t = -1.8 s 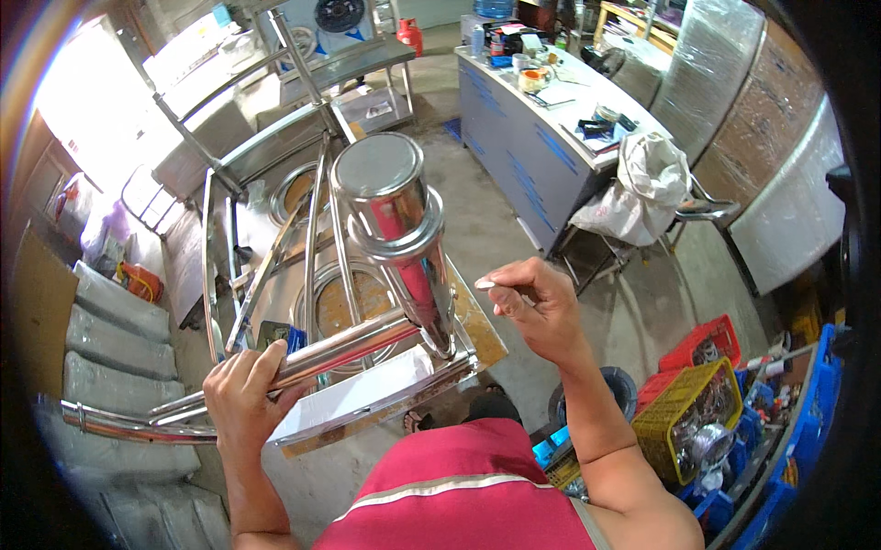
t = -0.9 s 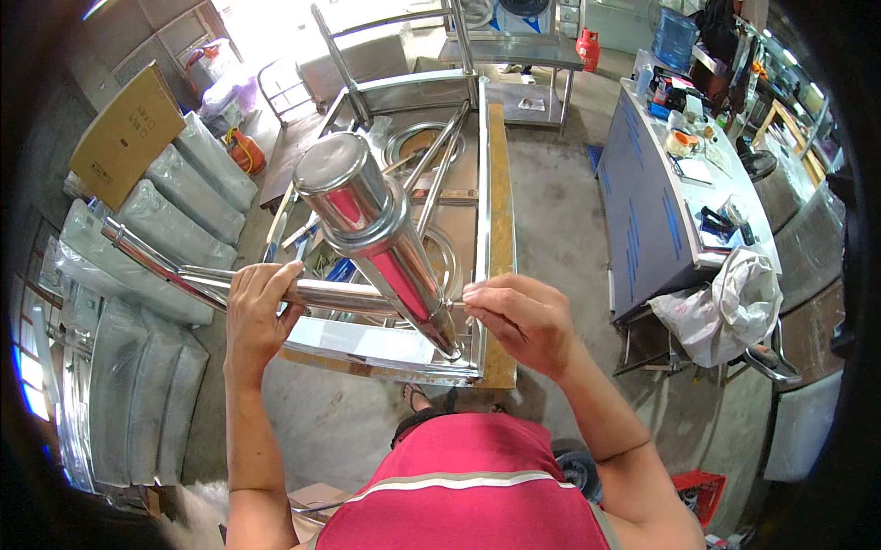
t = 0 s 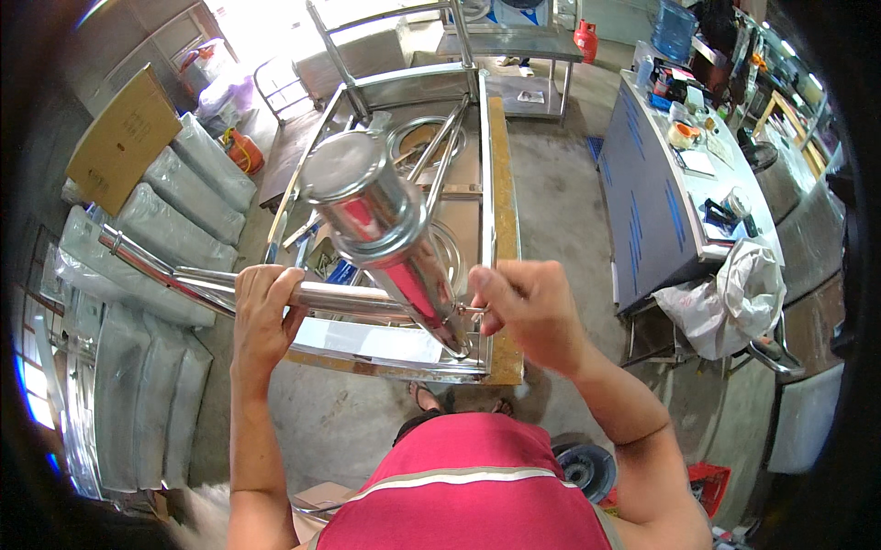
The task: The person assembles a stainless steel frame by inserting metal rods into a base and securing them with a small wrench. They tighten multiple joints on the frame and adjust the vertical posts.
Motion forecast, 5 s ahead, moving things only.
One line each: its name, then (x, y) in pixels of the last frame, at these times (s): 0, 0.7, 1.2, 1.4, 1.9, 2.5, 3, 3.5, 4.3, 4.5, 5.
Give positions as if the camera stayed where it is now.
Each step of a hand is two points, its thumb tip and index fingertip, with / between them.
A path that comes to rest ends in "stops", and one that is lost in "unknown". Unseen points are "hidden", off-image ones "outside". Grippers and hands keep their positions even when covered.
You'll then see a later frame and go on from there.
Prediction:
L-shaped hex key: (476, 311) (514, 317) (500, 315) (494, 314) (493, 296) (478, 306) (494, 295) (489, 301) (551, 330) hidden hidden
steel crossbar tube: (292, 293) (311, 287) (309, 288) (299, 298) (297, 297) (291, 295) (290, 294) (292, 293) (302, 279) stops
left hand: (306, 302)/(300, 274) (321, 308)/(314, 275) (317, 311)/(311, 276) (315, 312)/(306, 279) (308, 309)/(303, 274) (305, 309)/(300, 274) (305, 310)/(299, 275) (305, 307)/(298, 273) (326, 304)/(306, 266) (216, 308)/(181, 279) (126, 252)/(147, 224)
right hand: (474, 291)/(484, 306) (509, 359)/(522, 336) (514, 236)/(524, 219) (495, 317)/(499, 303) (498, 251)/(505, 229) (481, 306)/(477, 284) (500, 255)/(499, 246) (478, 301)/(494, 283) (584, 305)/(558, 317) (448, 399)/(457, 386) (206, 305)/(222, 278)

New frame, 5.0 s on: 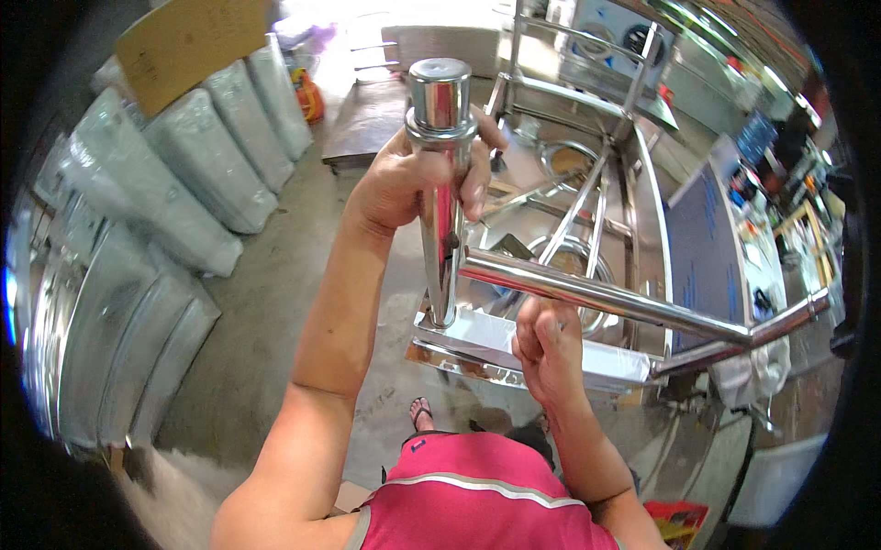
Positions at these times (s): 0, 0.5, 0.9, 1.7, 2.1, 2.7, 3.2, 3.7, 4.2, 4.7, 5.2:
L-shaped hex key: hidden hidden hidden (395, 347) (402, 301) (472, 282) (508, 297) (509, 292) (499, 288) (484, 252) (438, 272)
steel crossbar tube: (613, 298) (610, 289) (597, 300) (637, 332) stops
long steel bolt: hidden hidden hidden hidden hidden hidden (531, 207) (529, 181) (532, 190) (505, 244) (464, 278)
left hand: (444, 157)/(494, 133) (523, 142)/(476, 148) (422, 187)/(461, 152) (518, 252)/(521, 252) (515, 279)/(517, 280) (508, 284)/(508, 286) (527, 199)/(530, 207) (519, 180)/(519, 186) (521, 190)/(520, 194) (498, 229)/(506, 231) (608, 338)/(617, 340)
right hand: (533, 307)/(532, 269) (547, 259)/(533, 248) (538, 268)/(527, 259) (408, 328)/(419, 322) (405, 279)/(407, 269) (482, 271)/(487, 271) (509, 290)/(516, 295) (515, 290)/(518, 293) (507, 281)/(512, 286) (497, 239)/(487, 240) (459, 265)/(456, 268)

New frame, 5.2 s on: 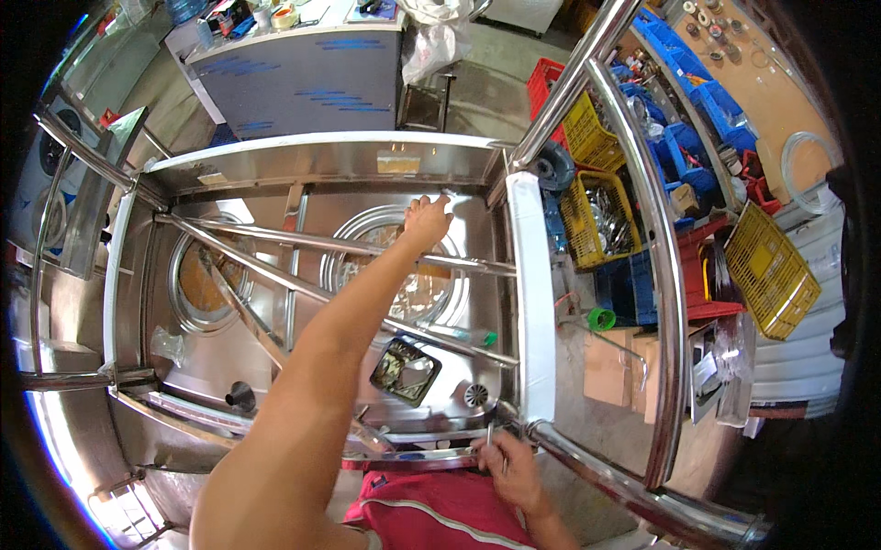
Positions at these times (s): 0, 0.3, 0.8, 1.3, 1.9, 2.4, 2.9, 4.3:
L-shaped hex key: (504, 465) (527, 481) (529, 480) (527, 474) (487, 477) (521, 484) (510, 475) outside
long steel bolt: (490, 434) (509, 454) (509, 459) (508, 446) (458, 448) (499, 460) (494, 425) (575, 505)
small curved metal washer: hidden hidden hidden hidden (404, 219) (427, 275) (472, 378) (570, 523)
left hand: (449, 216)/(446, 203) (455, 193)/(451, 187) (472, 198)/(467, 194) (460, 195)/(450, 194) (411, 231)/(399, 216) (434, 239)/(436, 230) (445, 379)/(445, 379) (585, 521)/(591, 503)
right hand: (483, 448)/(476, 446) (507, 467)/(500, 467) (509, 468)/(502, 462) (511, 458)/(506, 452) (462, 466)/(461, 451) (502, 470)/(503, 459) (500, 453)/(510, 439) (568, 533)/(583, 515)

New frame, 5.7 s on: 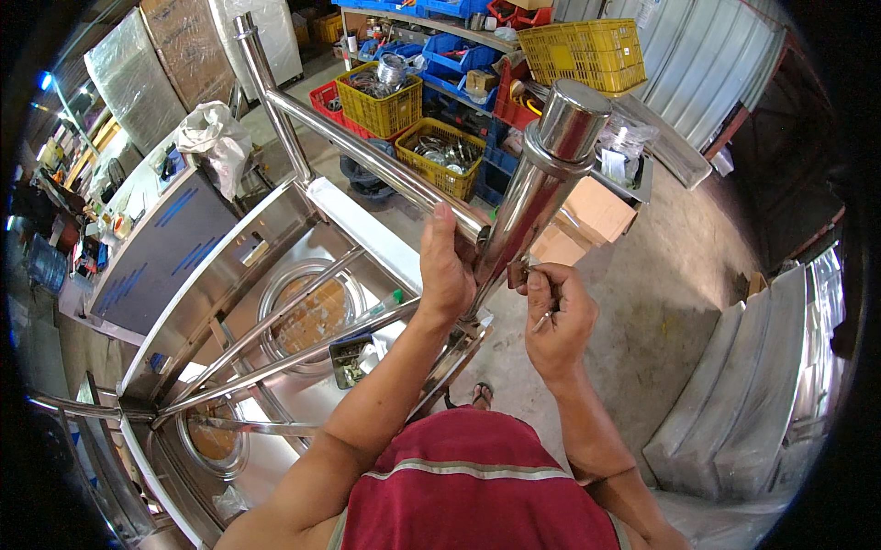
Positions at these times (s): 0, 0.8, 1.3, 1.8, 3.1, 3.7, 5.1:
L-shaped hex key: (544, 319) (557, 330) (575, 327) (562, 329) (532, 293) (537, 304) (518, 317)
small curved metal washer: (516, 274) (527, 283) (539, 291) (529, 289) hidden hidden (508, 262)
left hand: (432, 205)/(469, 212) (461, 216)/(479, 216) (471, 219)/(489, 219) (468, 215)/(487, 213) (422, 199)/(484, 204) (440, 202)/(487, 204) (434, 199)/(484, 196)
right hand: (528, 275)/(535, 273) (544, 285)/(553, 281) (556, 289)/(570, 286) (549, 284)/(559, 284) (503, 258)/(508, 267) (513, 264)/(514, 290) (517, 265)/(526, 261)

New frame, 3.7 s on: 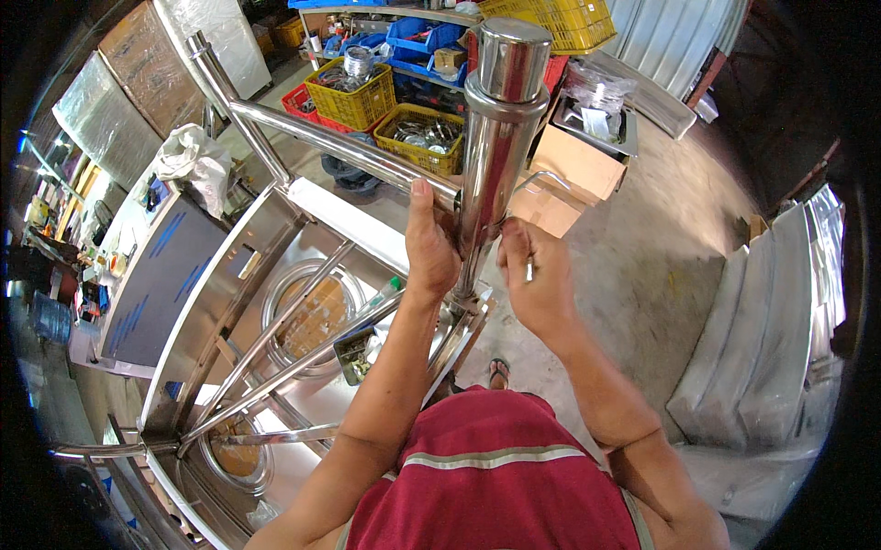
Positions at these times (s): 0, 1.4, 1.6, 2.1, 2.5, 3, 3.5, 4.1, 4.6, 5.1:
L-shaped hex key: (530, 269) (512, 285) (510, 277) (508, 285) (522, 279) (529, 255) (522, 238) (525, 234) (507, 276) (523, 255)
left hand: (413, 180)/(463, 174) (407, 178)/(459, 167) (407, 179)/(461, 170) (402, 183)/(453, 176) (407, 211)/(455, 205) (455, 258)/(406, 235) (492, 242)/(443, 179) (492, 244)/(437, 182) (509, 332)/(490, 313) (370, 158)/(404, 154)
right hand: (498, 231)/(503, 258) (502, 232)/(511, 226) (499, 231)/(512, 233) (498, 233)/(508, 236) (502, 242)/(507, 234) (534, 254)/(532, 244) (526, 252)/(523, 227) (526, 253)/(521, 237) (523, 244)/(510, 243) (499, 262)/(523, 229)

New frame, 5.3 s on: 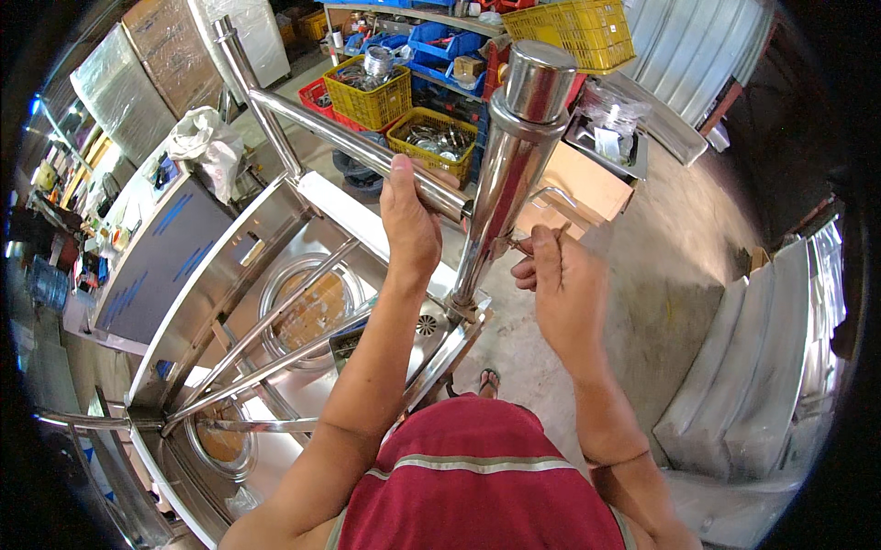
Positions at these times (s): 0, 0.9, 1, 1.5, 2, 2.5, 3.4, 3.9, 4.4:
L-shaped hex key: (523, 247) (518, 275) (521, 273) (527, 261) (517, 276) (537, 246) (527, 252) (543, 240) (519, 274)
right hand: (529, 236)/(529, 251) (476, 318)/(487, 296) (486, 308)/(494, 285) (523, 270)/(526, 256) (484, 320)/(491, 287) (550, 218)/(551, 212) (535, 248)/(538, 240) (542, 223)/(561, 209) (488, 310)/(502, 293)

